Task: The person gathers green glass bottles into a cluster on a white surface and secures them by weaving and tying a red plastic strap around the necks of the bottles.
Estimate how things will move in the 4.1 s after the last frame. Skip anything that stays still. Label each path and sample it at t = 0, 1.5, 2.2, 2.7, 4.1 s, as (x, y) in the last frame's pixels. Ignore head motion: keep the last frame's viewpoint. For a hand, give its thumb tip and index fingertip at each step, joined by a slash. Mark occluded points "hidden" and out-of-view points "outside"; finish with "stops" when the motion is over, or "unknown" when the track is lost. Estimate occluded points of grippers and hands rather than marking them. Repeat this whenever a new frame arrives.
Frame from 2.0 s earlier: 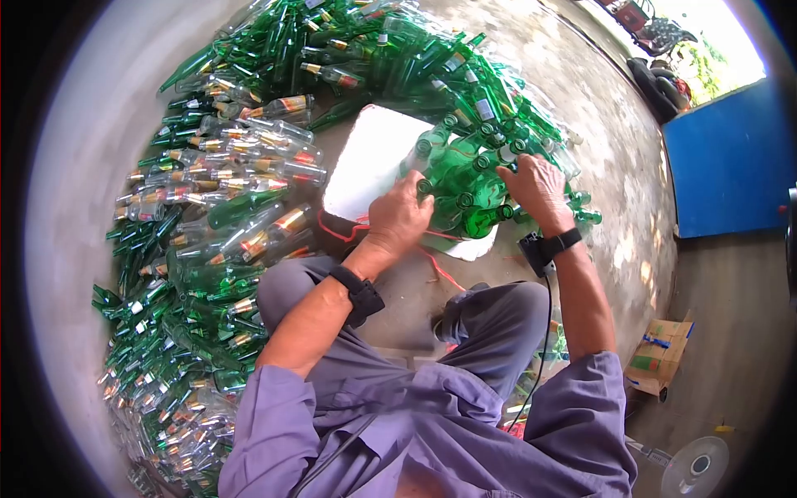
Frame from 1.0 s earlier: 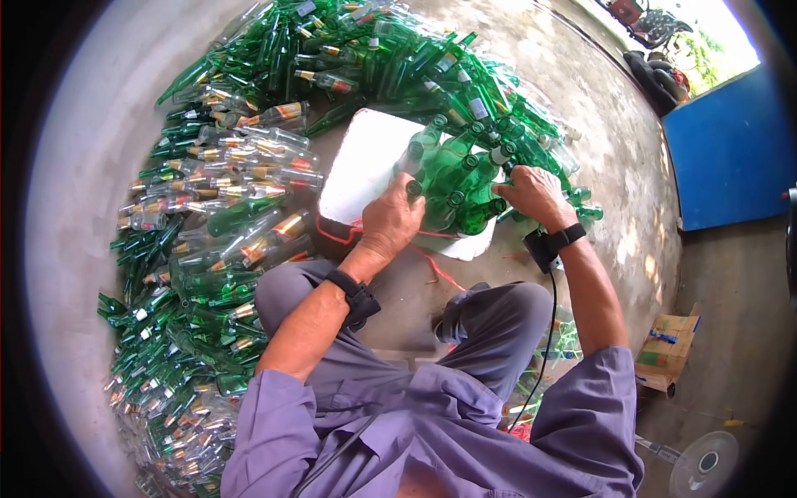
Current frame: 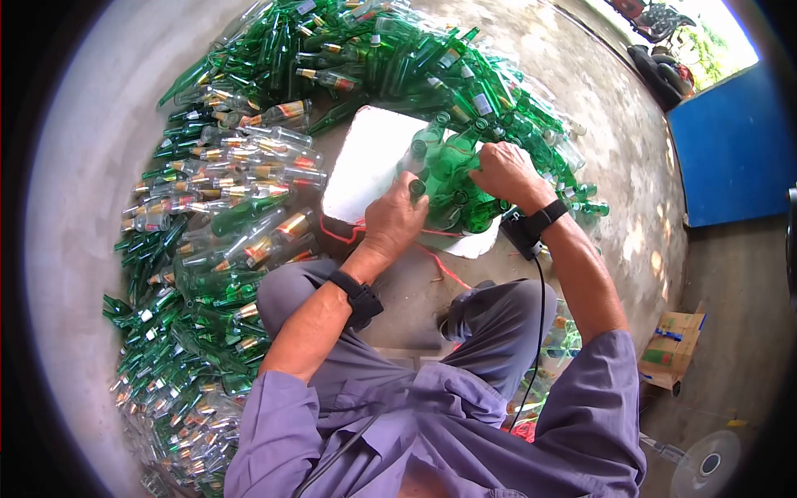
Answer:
green glass bottle with white neck label: hidden (574, 193) (566, 190) (568, 202) (597, 181)
right hand: (475, 175)/(493, 171) (574, 206)/(585, 200) (568, 200)/(574, 195) (553, 211)/(558, 215) (639, 190)/(645, 186)

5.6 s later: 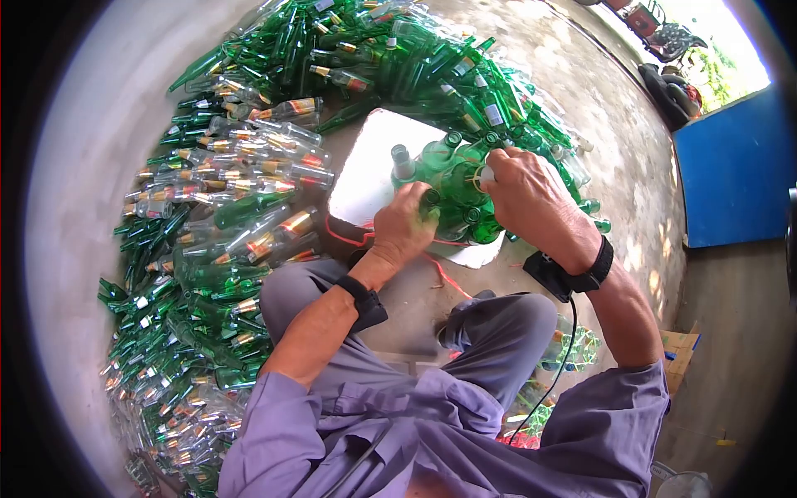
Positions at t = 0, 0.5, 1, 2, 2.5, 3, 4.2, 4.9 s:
cluster of green glass bottles: (448, 187) (447, 186) (445, 191) (436, 191) (436, 198) (445, 203) (461, 208) (481, 217)
left hand: (434, 211)/(428, 192) (436, 211)/(431, 192) (437, 210)/(432, 190) (437, 212)/(434, 189) (434, 208)/(423, 181) (436, 209)/(425, 173) (433, 208)/(425, 172) (413, 205)/(420, 185)
right hand: (495, 184)/(498, 176) (485, 175)/(487, 174) (479, 173)/(487, 169) (396, 170)/(376, 155) (429, 170)/(415, 158) (426, 171)/(421, 148) (412, 186)/(422, 135) (450, 230)/(452, 206)

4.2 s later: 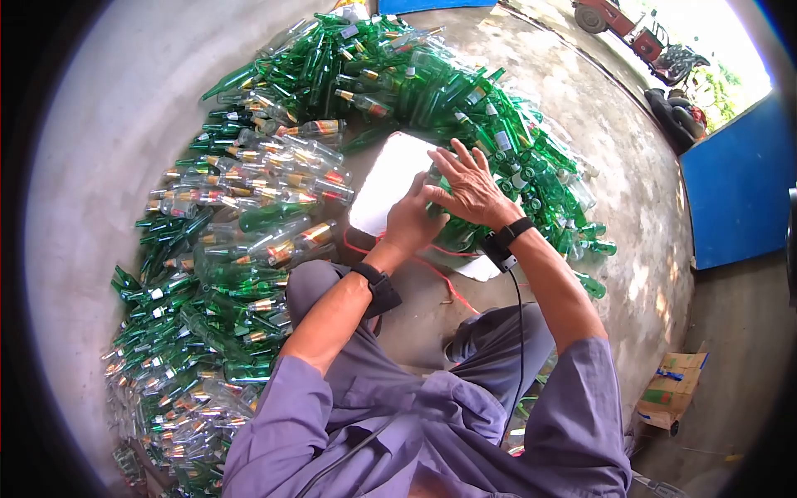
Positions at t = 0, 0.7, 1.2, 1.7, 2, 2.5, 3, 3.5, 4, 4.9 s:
red plastic strap: (438, 254) (438, 254) (421, 250) (405, 234) (413, 243) (417, 214) (425, 205) (428, 205) (427, 214) (412, 231)
left hand: (444, 216)/(437, 183) (426, 212)/(433, 195) (412, 216)/(420, 196) (394, 255)/(399, 242) (401, 265)/(407, 263) (422, 246)/(422, 218) (429, 234)/(424, 218) (430, 231)/(424, 218) (433, 236)/(430, 231) (385, 194)/(391, 194)
right hand: (426, 192)/(436, 152) (457, 228)/(459, 206) (421, 219)/(411, 232) (412, 221)/(410, 224) (419, 208)/(420, 215) (420, 206)/(428, 213) (442, 188)/(449, 190) (449, 197)/(447, 198) (453, 210)/(454, 208) (433, 211)/(451, 208)

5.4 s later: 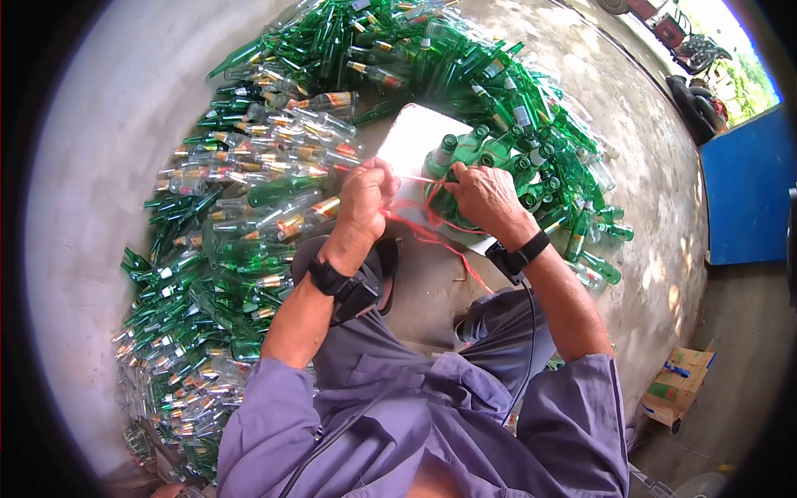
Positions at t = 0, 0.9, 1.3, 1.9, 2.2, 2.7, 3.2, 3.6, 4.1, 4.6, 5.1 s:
red plastic strap: (426, 202) (418, 200) (389, 172) (513, 119) (580, 183) (536, 210) (530, 211) (530, 212) (525, 212) (524, 216) (518, 216)
left hand: (386, 178)/(390, 172) (398, 199)/(416, 194) (296, 144)/(310, 144) (429, 59)/(439, 55) (570, 119)/(571, 118) (515, 122)/(517, 126) (474, 113)/(469, 115) (465, 104)/(465, 102) (452, 139)/(447, 144) (456, 104)/(453, 106) (429, 147)/(424, 155)
right hand: (449, 186)/(467, 185) (439, 204)/(442, 202) (457, 203)/(458, 206) (482, 205)/(470, 210) (513, 207)/(493, 210) (519, 214)/(500, 215) (513, 213)/(498, 214) (510, 214)/(496, 215) (513, 215)/(503, 214) (512, 219)/(502, 219) (505, 216)/(497, 218)

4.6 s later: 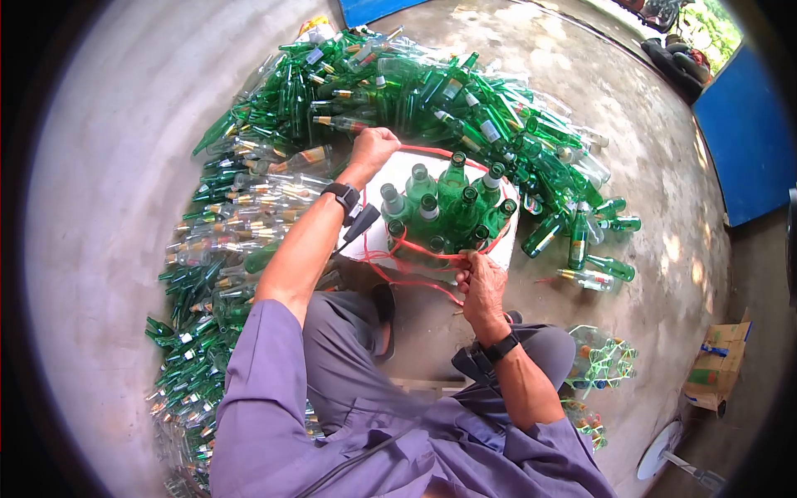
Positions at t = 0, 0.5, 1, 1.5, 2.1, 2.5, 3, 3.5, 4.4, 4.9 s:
red plastic strap: (488, 245) (482, 246) (463, 251) (479, 246) (476, 248) (481, 242) (389, 271) (389, 274) (384, 270) (389, 262)
left hand: (398, 145)/(397, 148) (381, 195)/(378, 205) (374, 218)/(376, 222) (381, 225)/(378, 232) (360, 217)/(370, 221) (344, 196)/(351, 203) (345, 198)/(349, 215) (351, 211)/(354, 221) (358, 225)/(369, 228) (383, 258)/(386, 259)
right hand: (471, 253)/(461, 255) (463, 251)/(456, 255) (437, 257)/(434, 267) (381, 256)/(370, 223) (386, 239)/(374, 196) (386, 236)/(373, 197) (387, 235)/(371, 199) (389, 237)/(372, 200) (395, 240)/(372, 201) (401, 241)/(377, 205)

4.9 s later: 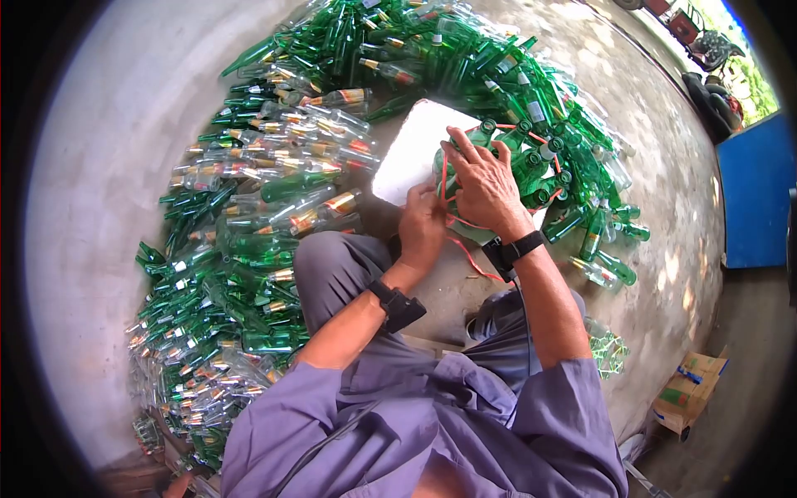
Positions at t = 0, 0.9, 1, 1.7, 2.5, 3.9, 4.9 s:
red plastic strap: (446, 205) (463, 197) (463, 196) (499, 206) (492, 206) (506, 209) (518, 206)
cluster of green glass bottles: (501, 172) (501, 174) (501, 174) (510, 174) (508, 175) (506, 173) (516, 177)
left hand: (442, 201)/(443, 203) (465, 234)/(464, 234) (463, 237)/(463, 236) (476, 204)/(482, 192) (472, 196)/(477, 194) (488, 206)/(488, 194) (508, 210)/(494, 195)
right hand: (465, 187)/(450, 147) (463, 214)/(470, 206) (462, 214)/(464, 210) (472, 210)/(463, 211) (496, 214)/(496, 220) (515, 209)/(512, 216) (506, 207)/(498, 214)

